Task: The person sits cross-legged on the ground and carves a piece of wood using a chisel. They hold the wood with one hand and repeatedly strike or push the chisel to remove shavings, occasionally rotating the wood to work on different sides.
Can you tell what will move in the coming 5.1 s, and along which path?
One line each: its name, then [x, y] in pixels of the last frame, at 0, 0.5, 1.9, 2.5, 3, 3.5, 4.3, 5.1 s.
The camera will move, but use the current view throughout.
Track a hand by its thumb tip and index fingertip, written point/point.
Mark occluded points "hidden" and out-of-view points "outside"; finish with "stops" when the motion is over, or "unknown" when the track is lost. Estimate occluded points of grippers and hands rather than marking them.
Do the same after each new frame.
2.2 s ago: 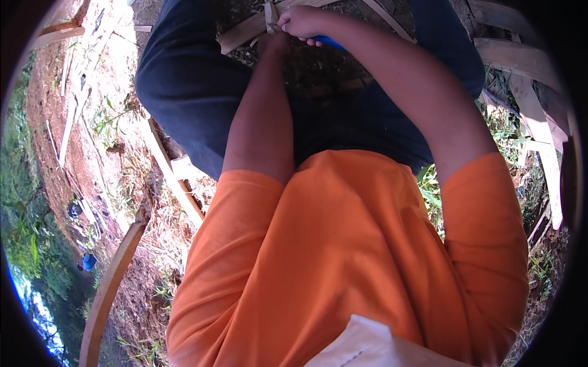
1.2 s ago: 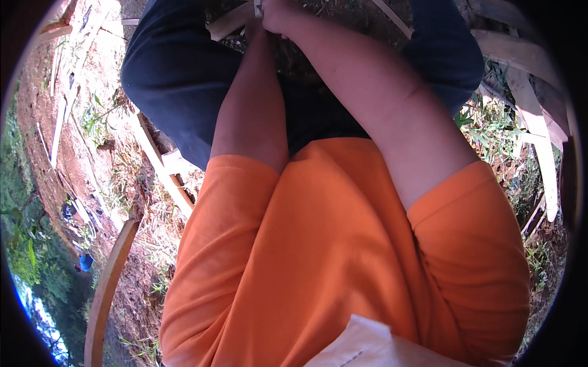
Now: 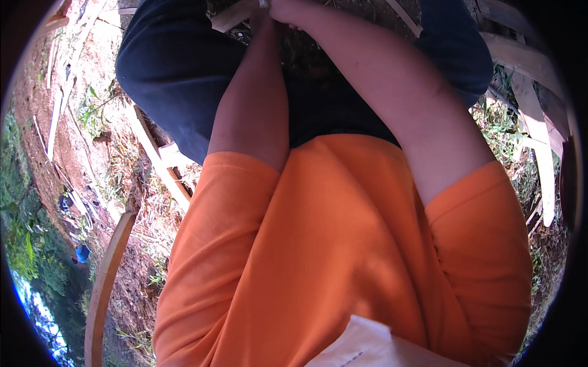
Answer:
small pale wood piece: [263, 4] [273, 3] [274, 2] [269, 1] [275, 9] [278, 5] [278, 5] [283, 3]
blue-handled carving tool: hidden hidden [324, 25] [298, 33] [326, 32] [310, 18] [331, 28] [324, 24]
left hand: [281, 11]/[271, 16] [290, 14]/[282, 21] [293, 12]/[281, 18] [289, 13]/[278, 16] [292, 8]/[284, 16] [293, 18]/[281, 19] [292, 8]/outside [300, 8]/[275, 14]
right hand: [270, 3]/[273, 3] outside [297, 7]/[290, 7] [280, 6]/[281, 8] [297, 7]/[295, 6] [286, 5]/[290, 13] [303, 9]/[298, 7] [294, 4]/[295, 13]

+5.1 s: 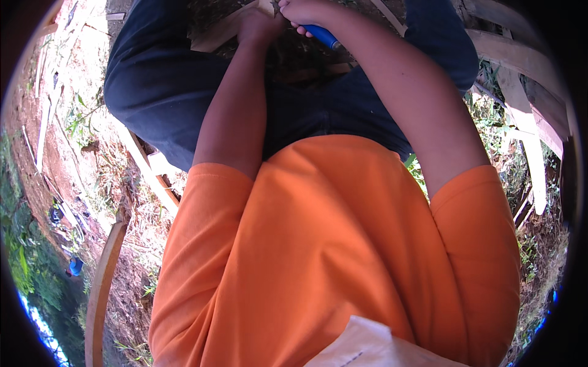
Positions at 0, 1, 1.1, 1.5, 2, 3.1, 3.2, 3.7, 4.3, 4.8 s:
small pale wood piece: [266, 6] [262, 11] [265, 10] [266, 3] [253, 4] [254, 0] [253, 1] stops
blue-handled carving tool: [308, 27] [309, 26] [309, 21] [302, 21] [320, 18] [293, 13] [290, 13] [284, 9] [291, 8] [287, 3]
left hand: [283, 12]/[259, 19] [285, 3]/outside [285, 3]/[266, 6] [280, 15]/[257, 20] [273, 13]/[250, 18] [272, 13]/[252, 16] [271, 12]/[250, 16] [273, 8]/[251, 15] stops
right hand: [277, 8]/[278, 16] [281, 7]/[277, 12] [280, 8]/[278, 15] outside/[280, 2] [307, 22]/[303, 4] [294, 18]/[289, 8] [291, 17]/[286, 7] [284, 13]/[283, 9] [292, 7]/[288, 4] [294, 9]/[292, 8]

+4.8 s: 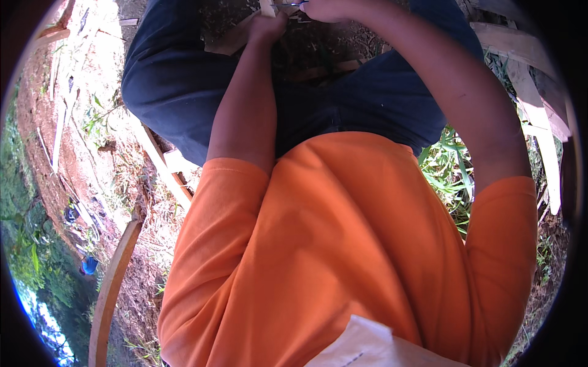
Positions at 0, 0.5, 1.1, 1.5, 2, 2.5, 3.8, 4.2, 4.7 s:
small pale wood piece: [267, 7] [272, 9] [278, 1] [272, 8] [271, 12] [276, 14] [275, 10] [263, 6] [267, 6]
blue-handled carving tool: [299, 4] [296, 3] [294, 1] [314, 5] [299, 5] hidden [294, 12] [289, 14] outside
left hand: [286, 12]/[269, 17] [284, 11]/[271, 20] [286, 9]/[271, 14] [295, 14]/[281, 18] [290, 15]/[280, 23] [291, 16]/[294, 26] [294, 16]/[289, 26] [280, 11]/[283, 27] [283, 13]/[285, 28]
right hand: [306, 8]/[304, 8] [305, 7]/[303, 6] [287, 8]/[291, 8] [308, 8]/[302, 7] [304, 7]/[307, 8] [303, 6]/[302, 6] [303, 14]/[294, 9] [294, 19]/[291, 13] outside

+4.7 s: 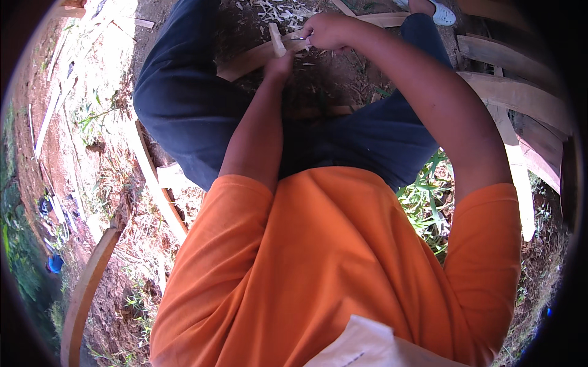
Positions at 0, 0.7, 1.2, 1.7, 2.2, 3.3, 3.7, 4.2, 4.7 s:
blue-handled carving tool: [304, 38] [303, 46] [314, 50] [304, 56] [310, 47] [300, 44] [308, 53] [304, 53] [315, 48]
right hand: [308, 42]/[305, 36] [304, 52]/[302, 46] [309, 55]/[308, 48] [301, 60]/[302, 52] [309, 48]/[307, 43] [302, 51]/[301, 45] [305, 58]/[305, 53] [299, 56]/[300, 50] [311, 53]/[309, 47]

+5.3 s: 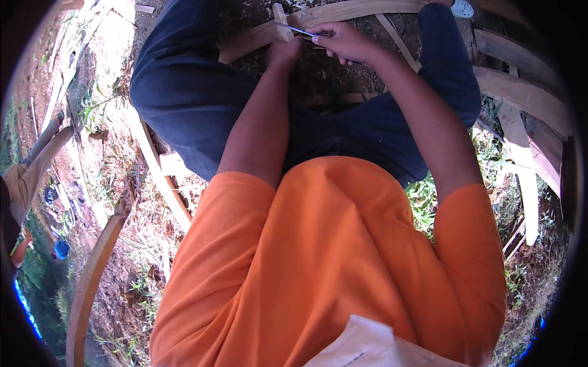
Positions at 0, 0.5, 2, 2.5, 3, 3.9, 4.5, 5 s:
blue-handled carving tool: [316, 37] [325, 38] [314, 26] [310, 42] [310, 30] [319, 24] [321, 21] [320, 38]
left hand: [301, 38]/[287, 46] [298, 38]/[286, 46] [300, 35]/[291, 44] [299, 37]/[288, 48] [291, 39]/[280, 44] [295, 39]/[291, 43] [303, 39]/[296, 46] [306, 40]/[301, 51]
right hand: [313, 37]/[310, 30] [327, 39]/[321, 31] [312, 31]/[309, 29] [306, 45]/[306, 43] [306, 37]/[306, 32] [336, 37]/[318, 28] [334, 25]/[324, 26] [328, 45]/[312, 32]

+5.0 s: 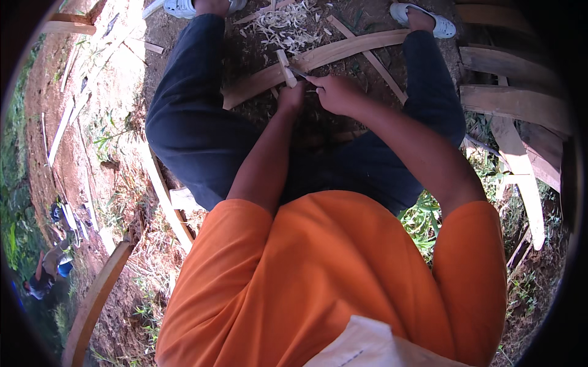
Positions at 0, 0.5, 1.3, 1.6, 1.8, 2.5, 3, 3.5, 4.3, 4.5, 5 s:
blue-handled carving tool: [312, 82] [313, 69] [309, 89] [318, 84] [324, 75] [308, 72] [310, 95] [315, 74] [331, 83] [331, 82] [320, 72]
left hand: [301, 82]/[299, 92] [305, 83]/[301, 93] [301, 84]/[296, 93] [301, 84]/[297, 93] [305, 84]/[298, 92] [307, 81]/[301, 89] [308, 82]/[301, 92] [308, 82]/[301, 89] [310, 84]/[310, 96] stops
right hand: [319, 88]/[305, 76] [321, 76]/[312, 71] [311, 94]/[307, 85] [316, 89]/[310, 77] [322, 79]/[312, 67] [314, 81]/[306, 72] [306, 88]/[304, 79] [316, 77]/[308, 66] [333, 84]/[327, 73] [332, 86]/[323, 76] [327, 78]/[324, 83]

